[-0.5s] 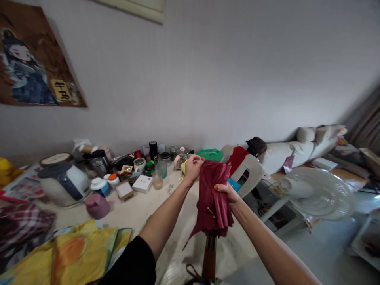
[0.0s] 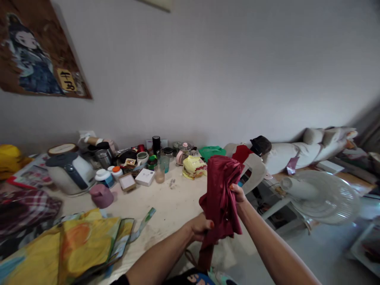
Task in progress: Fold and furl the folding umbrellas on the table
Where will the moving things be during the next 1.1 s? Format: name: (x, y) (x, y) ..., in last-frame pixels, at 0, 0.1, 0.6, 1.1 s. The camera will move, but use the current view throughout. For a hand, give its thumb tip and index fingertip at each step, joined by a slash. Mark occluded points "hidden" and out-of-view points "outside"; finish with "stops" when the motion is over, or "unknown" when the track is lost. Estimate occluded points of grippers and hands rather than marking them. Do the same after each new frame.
left hand: (213, 228)/(226, 223) (216, 227)/(227, 224) (220, 219)/(227, 223) (200, 198)/(208, 202)

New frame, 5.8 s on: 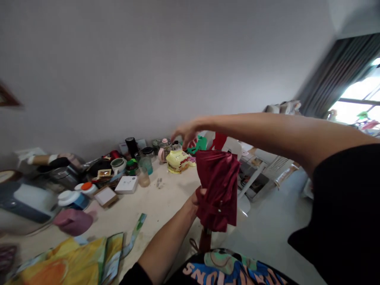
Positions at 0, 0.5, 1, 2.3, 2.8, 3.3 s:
dark red folding umbrella: (217, 194) (201, 190) hidden (216, 194) (210, 196) (202, 194)
right hand: (189, 153)/(181, 148) (209, 170)/(198, 164) unknown

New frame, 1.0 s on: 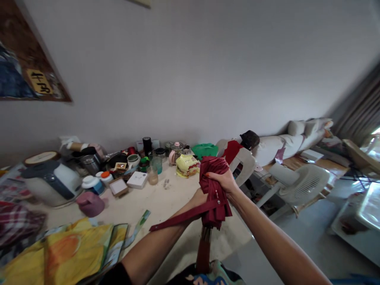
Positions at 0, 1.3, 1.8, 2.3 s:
dark red folding umbrella: hidden (221, 204) (215, 204) (208, 200)

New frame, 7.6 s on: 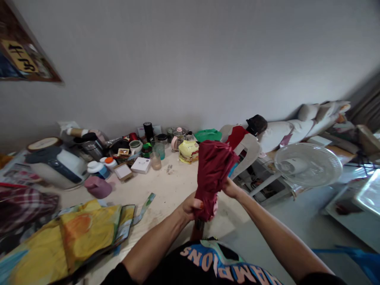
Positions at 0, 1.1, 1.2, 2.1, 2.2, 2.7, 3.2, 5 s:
dark red folding umbrella: (211, 179) (198, 180) (199, 180) (204, 181) (204, 180) (206, 182) (190, 173) hidden
left hand: (202, 209)/(218, 201) (193, 201)/(203, 200) (193, 201)/(202, 200) (202, 205)/(207, 193) (203, 205)/(208, 194) (207, 208)/(210, 201) (201, 184)/(198, 179) (118, 254)/(115, 254)

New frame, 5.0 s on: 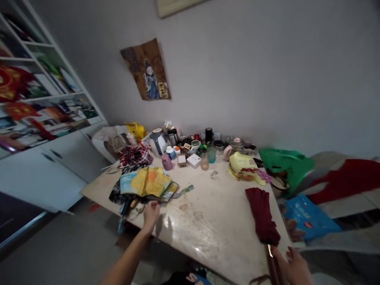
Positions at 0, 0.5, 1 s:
left hand: (159, 205)/(158, 203) (141, 199)/(140, 200) unknown

